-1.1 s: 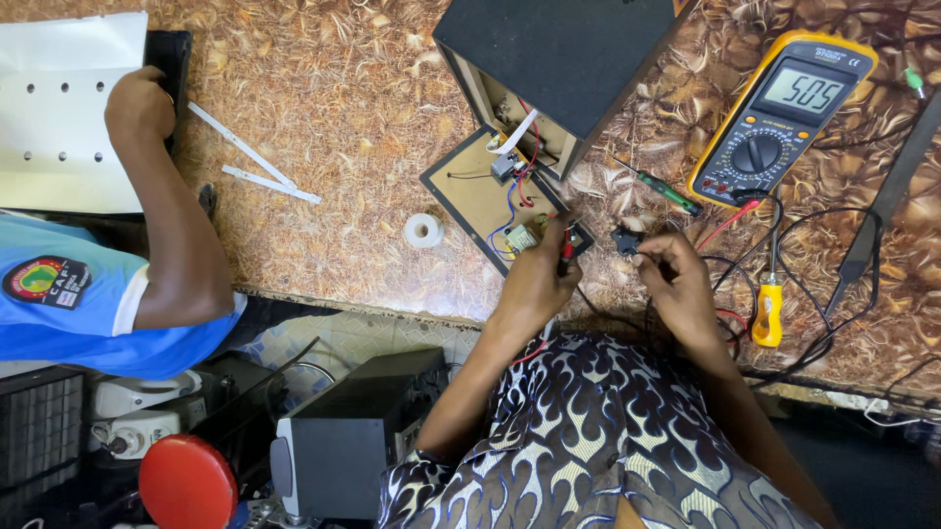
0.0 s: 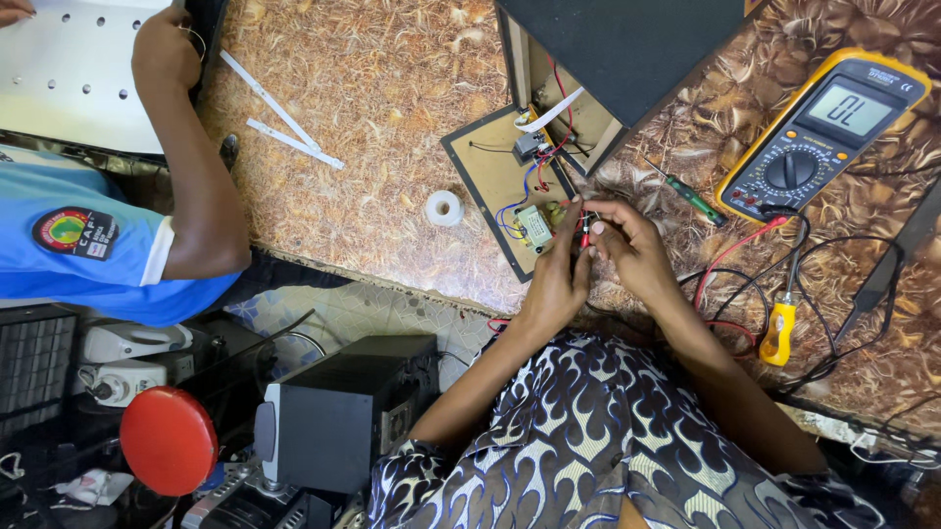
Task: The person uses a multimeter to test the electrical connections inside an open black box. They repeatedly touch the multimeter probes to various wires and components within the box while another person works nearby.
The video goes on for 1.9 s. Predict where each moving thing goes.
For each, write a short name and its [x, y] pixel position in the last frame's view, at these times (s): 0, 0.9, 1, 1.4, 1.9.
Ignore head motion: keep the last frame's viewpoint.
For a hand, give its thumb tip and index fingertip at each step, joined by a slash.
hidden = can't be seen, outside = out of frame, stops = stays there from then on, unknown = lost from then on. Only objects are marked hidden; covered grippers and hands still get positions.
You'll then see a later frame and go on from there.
red multimeter probe: [585, 238] [581, 239] [585, 236] [592, 229] [599, 259]
black and grey multimeter probe: hidden [634, 301] [635, 310] [600, 293] hidden
left hand: [590, 250]/[579, 192] [590, 248]/[569, 199] [587, 245]/[567, 198] [589, 235]/[571, 190] [593, 250]/[580, 211]
right hand: [599, 228]/[586, 206] [635, 266]/[620, 243] [632, 284]/[615, 263] [589, 289]/[582, 287] [604, 292]/[595, 286]

